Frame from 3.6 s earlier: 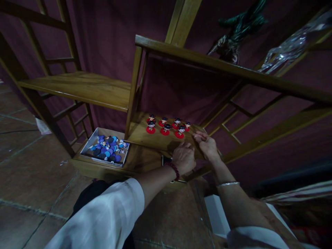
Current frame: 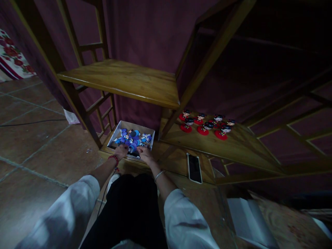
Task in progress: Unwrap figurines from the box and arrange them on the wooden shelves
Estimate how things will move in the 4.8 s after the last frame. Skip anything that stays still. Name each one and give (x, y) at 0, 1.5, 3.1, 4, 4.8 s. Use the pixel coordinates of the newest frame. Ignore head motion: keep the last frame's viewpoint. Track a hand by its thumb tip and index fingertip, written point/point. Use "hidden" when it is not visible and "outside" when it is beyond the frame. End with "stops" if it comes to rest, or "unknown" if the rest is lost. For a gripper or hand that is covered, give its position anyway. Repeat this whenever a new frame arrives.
right hand: (139, 151)/(135, 149) (139, 151)/(136, 147) (141, 149)/(140, 144) unknown

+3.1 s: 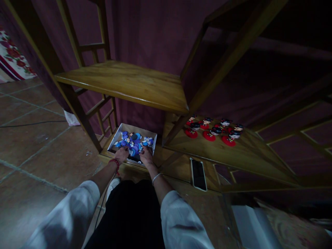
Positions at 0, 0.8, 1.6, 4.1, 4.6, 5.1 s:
left hand: (127, 150)/(129, 149) (127, 150)/(129, 149) (127, 150)/(129, 148) (132, 137)/(134, 135) (130, 138)/(133, 136) (125, 140)/(122, 139)

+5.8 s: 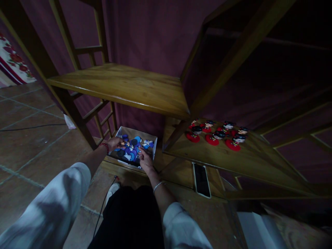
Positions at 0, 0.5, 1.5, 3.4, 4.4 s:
small dark-haired figurine: (141, 156) (140, 156) (136, 155) (147, 154) (146, 155)
left hand: (124, 143)/(126, 142) (125, 144)/(126, 142) (128, 148)/(130, 144) (125, 160)/(124, 159) (133, 157)/(138, 155)
right hand: (141, 156)/(138, 148) (140, 156)/(137, 151) (136, 153)/(133, 150) (145, 153)/(146, 150) (144, 154)/(145, 152)

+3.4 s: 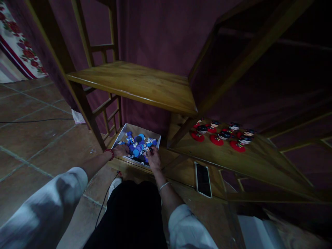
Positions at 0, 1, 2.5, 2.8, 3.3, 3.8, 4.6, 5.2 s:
left hand: (129, 155)/(128, 155) (137, 153)/(141, 151) unknown

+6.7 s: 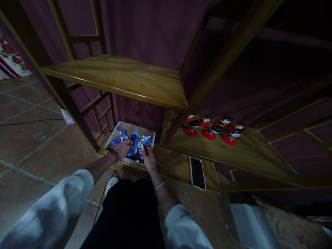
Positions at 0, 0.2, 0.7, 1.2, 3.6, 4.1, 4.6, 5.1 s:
left hand: (131, 150)/(132, 151) (131, 150)/(137, 146) (131, 151)/(138, 145) (131, 152)/(138, 149) (133, 154)/(134, 152) (133, 154)/(135, 152) (137, 153)/(138, 149) (138, 155)/(138, 151)

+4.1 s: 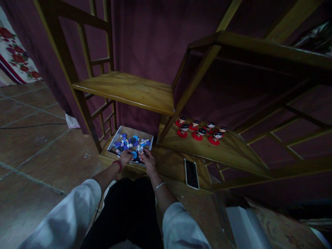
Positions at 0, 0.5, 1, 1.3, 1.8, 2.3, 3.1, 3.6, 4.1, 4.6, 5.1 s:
round light blue figurine base: (134, 155) (136, 153) (137, 155) (137, 155) (138, 154) (139, 154) (140, 153) (140, 154) (140, 155) (140, 158) (140, 162)
left hand: (133, 155)/(135, 153) (136, 154)/(138, 150) (138, 155)/(138, 151) (137, 155)/(137, 153) (137, 153)/(139, 151) (137, 153)/(139, 151) (139, 153)/(141, 149) (138, 153)/(140, 151) (139, 155)/(139, 154) (139, 156)/(139, 156) (139, 159)/(142, 159)
right hand: (141, 152)/(144, 150) (141, 152)/(144, 149) (142, 153)/(144, 149) (141, 153)/(143, 149) (142, 153)/(144, 148) (143, 153)/(145, 147) (143, 154)/(144, 148) (142, 154)/(141, 148) (143, 154)/(141, 150) (143, 157)/(140, 151) (144, 161)/(139, 155)

